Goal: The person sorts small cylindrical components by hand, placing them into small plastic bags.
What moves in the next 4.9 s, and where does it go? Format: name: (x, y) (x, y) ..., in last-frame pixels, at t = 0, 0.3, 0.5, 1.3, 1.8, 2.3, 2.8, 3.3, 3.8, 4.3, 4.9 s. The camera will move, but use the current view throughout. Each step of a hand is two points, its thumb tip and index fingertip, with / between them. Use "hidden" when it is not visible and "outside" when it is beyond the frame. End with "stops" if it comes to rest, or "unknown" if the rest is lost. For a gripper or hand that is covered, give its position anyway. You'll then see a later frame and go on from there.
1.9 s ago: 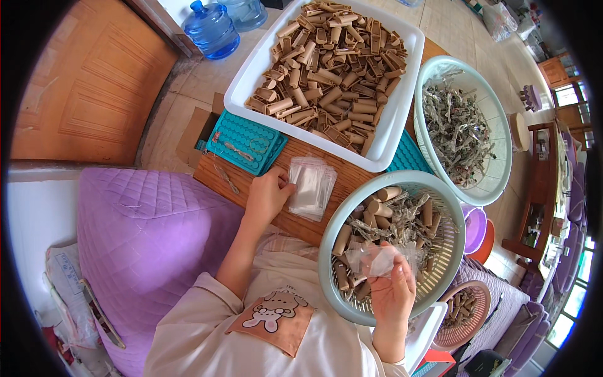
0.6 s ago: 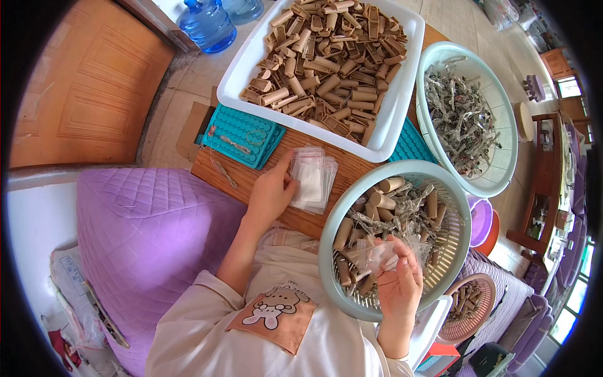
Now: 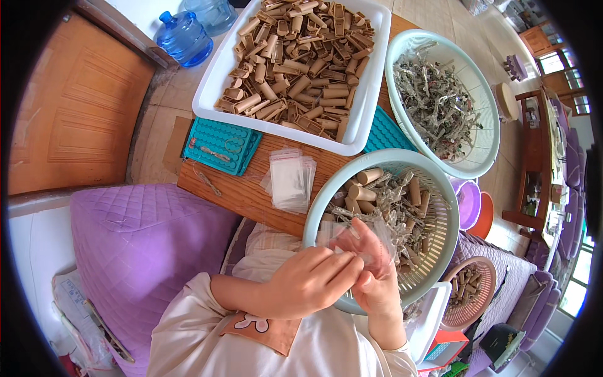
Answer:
bunch of small clear plastic bags: (358, 242) (364, 245) (364, 247) (371, 247) (372, 249) (372, 248) (372, 248) (366, 243) (362, 230) (406, 211) (433, 202)
small clear plastic bag: hidden hidden hidden hidden hidden hidden (289, 177) (342, 249) (335, 214) (341, 197) (330, 221)
left hand: (342, 275)/(353, 260) (312, 235)/(303, 224) (275, 179)/(261, 179) (273, 183)/(268, 180) (282, 185)/(278, 182) (284, 185)/(278, 187) (278, 180)/(270, 181) (340, 249)/(335, 229) (327, 218)/(331, 210) (335, 207)/(332, 185) (336, 229)/(321, 226)
right hand: (368, 277)/(354, 222) (378, 252)/(360, 224) (383, 249)/(365, 225) (387, 249)/(373, 227) (388, 251)/(375, 231) (391, 250)/(375, 231) (389, 248)/(374, 229) (358, 250)/(352, 233) (389, 231)/(368, 216) (411, 218)/(406, 209) (445, 222)/(453, 209)

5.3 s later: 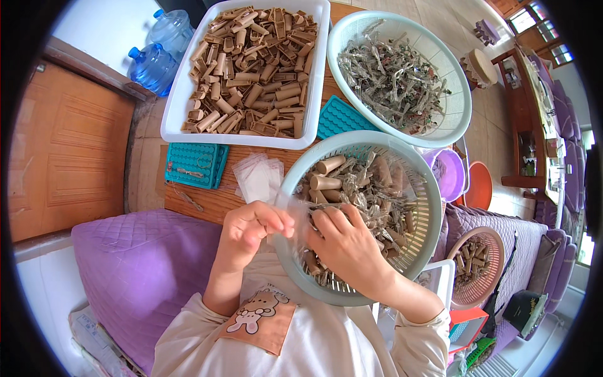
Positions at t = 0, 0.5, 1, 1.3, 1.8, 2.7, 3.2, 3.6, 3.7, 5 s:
small clear plastic bag: (292, 219) (300, 240) (375, 262) (375, 261) (362, 265) (366, 259) (361, 272) (366, 274) (366, 274) (384, 279)
small tan cylindrical component: hidden (402, 238) (410, 243) (411, 247) (368, 241) (425, 256) (385, 257) (377, 268) (370, 270) hidden
left hand: (269, 239)/(280, 232) (306, 264)/(312, 201) (365, 275)/(374, 253) (367, 269)/(370, 254) (353, 266)/(350, 256) (345, 269)/(343, 239) (352, 278)/(361, 239) (357, 280)/(365, 232) (359, 282)/(368, 231) (382, 288)/(395, 281)
right hand: (323, 241)/(315, 227) (398, 254)/(397, 224) (420, 254)/(410, 226) (428, 257)/(417, 228) (376, 252)/(375, 229) (417, 269)/(440, 259) (390, 268)/(399, 247) (384, 276)/(384, 256) (382, 277)/(380, 258) (383, 275)/(386, 251)

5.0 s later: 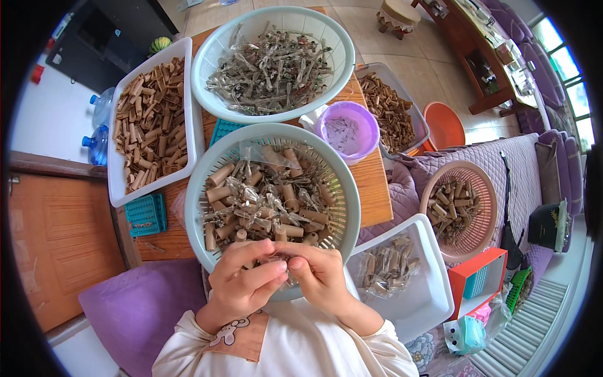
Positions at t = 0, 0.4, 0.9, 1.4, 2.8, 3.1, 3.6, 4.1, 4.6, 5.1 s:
bunch of small clear plastic bags: (268, 156) (268, 156) (268, 156) (268, 156) (277, 152) (254, 175) (247, 171) (245, 164) (220, 170) (220, 170)
small clear plastic bag: (281, 264) (293, 258) (306, 252) (284, 268) hidden hidden hidden hidden hidden hidden
small clear plastic bag: hidden hidden hidden hidden hidden hidden (237, 183) (213, 194) (214, 190) (244, 212)
small tan cylindrical component: hidden hidden (302, 254) (278, 270) hidden hidden hidden hidden hidden hidden
left hand: (286, 274)/(279, 263) (293, 256)/(301, 246) (229, 233)/(240, 235) (271, 248)/(274, 242) (245, 241)/(245, 235) (247, 243)/(249, 237) (231, 186)/(213, 165) (207, 182)/(203, 156) (156, 204)/(191, 166) (236, 231)/(242, 219)
right hand: (284, 261)/(276, 235) (303, 268)/(298, 250) (318, 240)/(308, 230) (306, 252)/(284, 240) (297, 129)/(295, 134) (288, 145)/(292, 146) (271, 168)/(262, 158) (265, 175)/(261, 165) (259, 207)/(244, 196) (274, 205)/(258, 191)

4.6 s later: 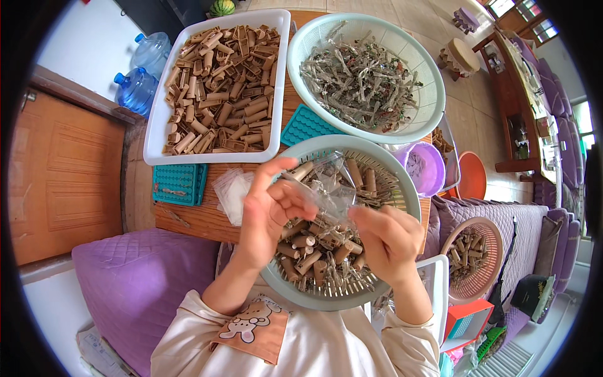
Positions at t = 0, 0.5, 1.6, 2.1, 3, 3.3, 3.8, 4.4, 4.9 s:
small clear plastic bag: (322, 198) (324, 221) (295, 218) (326, 258) (330, 244) (329, 259) (332, 243) (330, 247) (314, 261)
small tan cylindrical component: hidden hidden (344, 250) (401, 231) (327, 237) (338, 243) (338, 238) (388, 245) (340, 259)
left hand: (253, 196)/(288, 158) (312, 239)/(318, 227) (288, 231)/(291, 219) (324, 280)/(336, 241) (313, 250)/(307, 239) (312, 258)/(307, 246) (321, 259)/(319, 233) (318, 262)/(317, 228) (324, 275)/(328, 240)
right hand: (358, 227)/(354, 215) (364, 225)/(361, 210) (348, 238)/(347, 220) (402, 246)/(385, 223) (351, 249)/(338, 229) (360, 242)/(340, 231) (355, 239)/(347, 223) (397, 254)/(403, 240) (348, 265)/(348, 250)

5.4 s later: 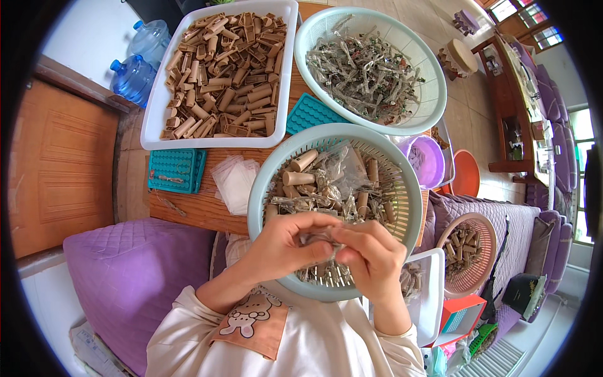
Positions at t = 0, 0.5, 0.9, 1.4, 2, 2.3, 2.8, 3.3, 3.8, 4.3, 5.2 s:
small clear plastic bag: (322, 240) (333, 221) (334, 229) (332, 259) (331, 242) (330, 232) (353, 248) (372, 272) (405, 291) hidden hidden
small clear plastic bag: hidden hidden hidden hidden hidden hidden hidden hidden (351, 164) (357, 173) (335, 196)
small tan cylindrical component: (322, 241) (328, 226) (331, 234) hidden hidden hidden (352, 245) (372, 276) hidden hidden hidden
left hand: (333, 250)/(338, 225) (338, 234)/(344, 212) (330, 239)/(322, 197) (328, 230)/(342, 225) (337, 233)/(344, 223) (290, 175)/(292, 171) (337, 236)/(334, 231) (330, 247)/(341, 251) (361, 198)/(351, 177) (361, 171)/(343, 159) (338, 203)/(327, 153)
right hand: (337, 245)/(338, 231) (334, 235)/(341, 219) (352, 224)/(344, 203) (337, 241)/(335, 223) (345, 235)/(344, 218) (345, 242)/(342, 224) (380, 243)/(364, 229) (393, 255)/(386, 264) (416, 296)/(420, 292) (398, 213)/(400, 201) (417, 361)/(415, 343)

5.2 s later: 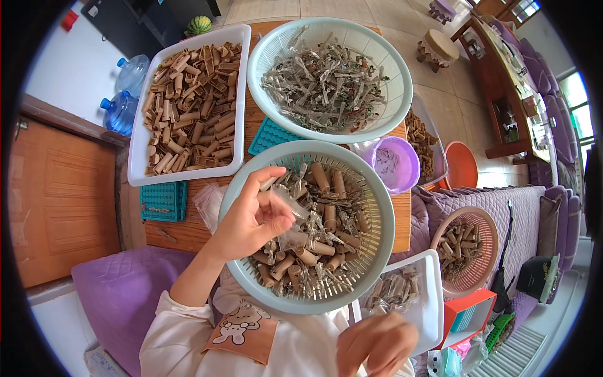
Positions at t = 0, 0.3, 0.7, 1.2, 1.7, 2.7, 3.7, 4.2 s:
small clear plastic bag: (290, 215) (280, 230) (288, 241) (298, 231) (262, 221) (247, 219) (262, 246) (293, 254)
small tan cylindrical component: hidden hidden hidden hidden hidden (313, 230) (352, 237) (334, 256)
left hand: (292, 221)/(280, 174) (290, 247)/(282, 203) (291, 254)/(282, 230) (286, 269)/(303, 234) (264, 229)/(264, 220) (252, 233)/(249, 224) (261, 262)/(276, 235) (278, 275)/(305, 236)
right hand: outside/(368, 361) outside (291, 266)/(304, 256) (307, 256)/(318, 251) (357, 224)/(358, 212) (319, 241)/(322, 223) (360, 251)/(353, 234) (337, 264)/(319, 248)

